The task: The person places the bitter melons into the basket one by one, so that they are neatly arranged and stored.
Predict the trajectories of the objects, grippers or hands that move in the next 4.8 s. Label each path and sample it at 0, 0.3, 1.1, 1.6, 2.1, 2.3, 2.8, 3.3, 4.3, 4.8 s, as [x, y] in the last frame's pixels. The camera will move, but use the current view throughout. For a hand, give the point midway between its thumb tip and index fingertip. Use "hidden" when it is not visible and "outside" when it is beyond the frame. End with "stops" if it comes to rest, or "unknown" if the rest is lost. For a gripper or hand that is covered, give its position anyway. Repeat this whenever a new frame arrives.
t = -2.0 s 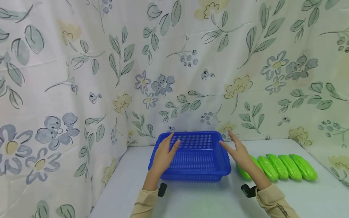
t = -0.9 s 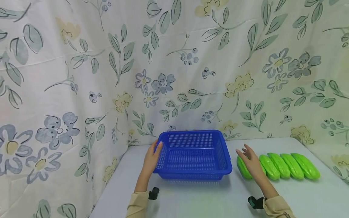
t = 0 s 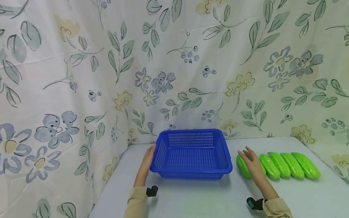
green bitter melon: [244, 167] [244, 167] [244, 167] [242, 166] [240, 166] [240, 165] [241, 158] [240, 149] [230, 135] [220, 133]

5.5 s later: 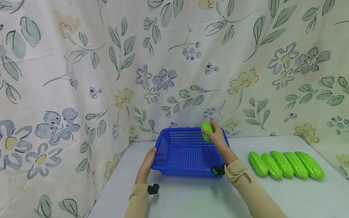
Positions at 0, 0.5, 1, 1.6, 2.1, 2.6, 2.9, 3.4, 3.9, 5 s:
green bitter melon: [207, 132] [196, 133] [186, 136] [177, 139] [170, 143] [169, 149] [168, 151] [168, 154] [169, 155] [168, 160]
right hand: [207, 125] [196, 127] [186, 130] [176, 133] [168, 137] [168, 143] [167, 145] [168, 148] [169, 149] [171, 149]

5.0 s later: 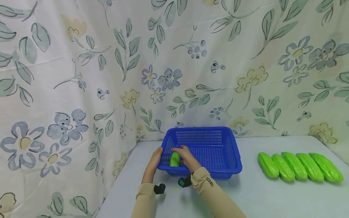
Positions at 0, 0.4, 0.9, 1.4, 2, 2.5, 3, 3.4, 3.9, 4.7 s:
right hand: [177, 149] [179, 149] [184, 145] [189, 143] [198, 141] [207, 138] [220, 137] [230, 136] [246, 138] [261, 145]

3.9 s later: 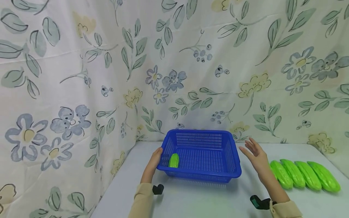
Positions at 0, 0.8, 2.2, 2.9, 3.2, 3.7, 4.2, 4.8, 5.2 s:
green bitter melon: [266, 171] [266, 171] [266, 171] [266, 171] [266, 171] [257, 170] [257, 168] [258, 163] [257, 157]
right hand: [247, 143] [261, 150] [266, 157] [266, 157] [264, 158] [258, 161] [259, 160] [261, 155] [260, 149]

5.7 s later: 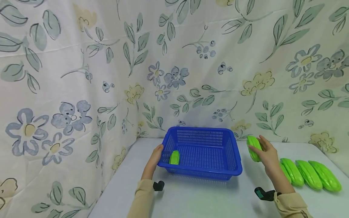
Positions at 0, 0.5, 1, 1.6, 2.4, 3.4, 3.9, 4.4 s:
green bitter melon: [254, 148] [245, 141] [232, 138] [217, 135] [200, 137] [189, 144] [188, 148] [186, 152]
right hand: [256, 140] [247, 133] [233, 129] [218, 127] [199, 129] [189, 137] [187, 141] [186, 145]

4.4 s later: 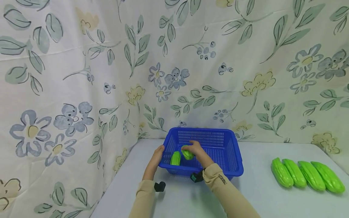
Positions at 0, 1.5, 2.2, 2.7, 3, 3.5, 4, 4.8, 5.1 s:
green bitter melon: [187, 153] [185, 159] stops
right hand: [187, 146] [187, 151] [188, 152] [189, 152] [191, 149] [197, 143] [202, 139] [223, 136] [235, 136]

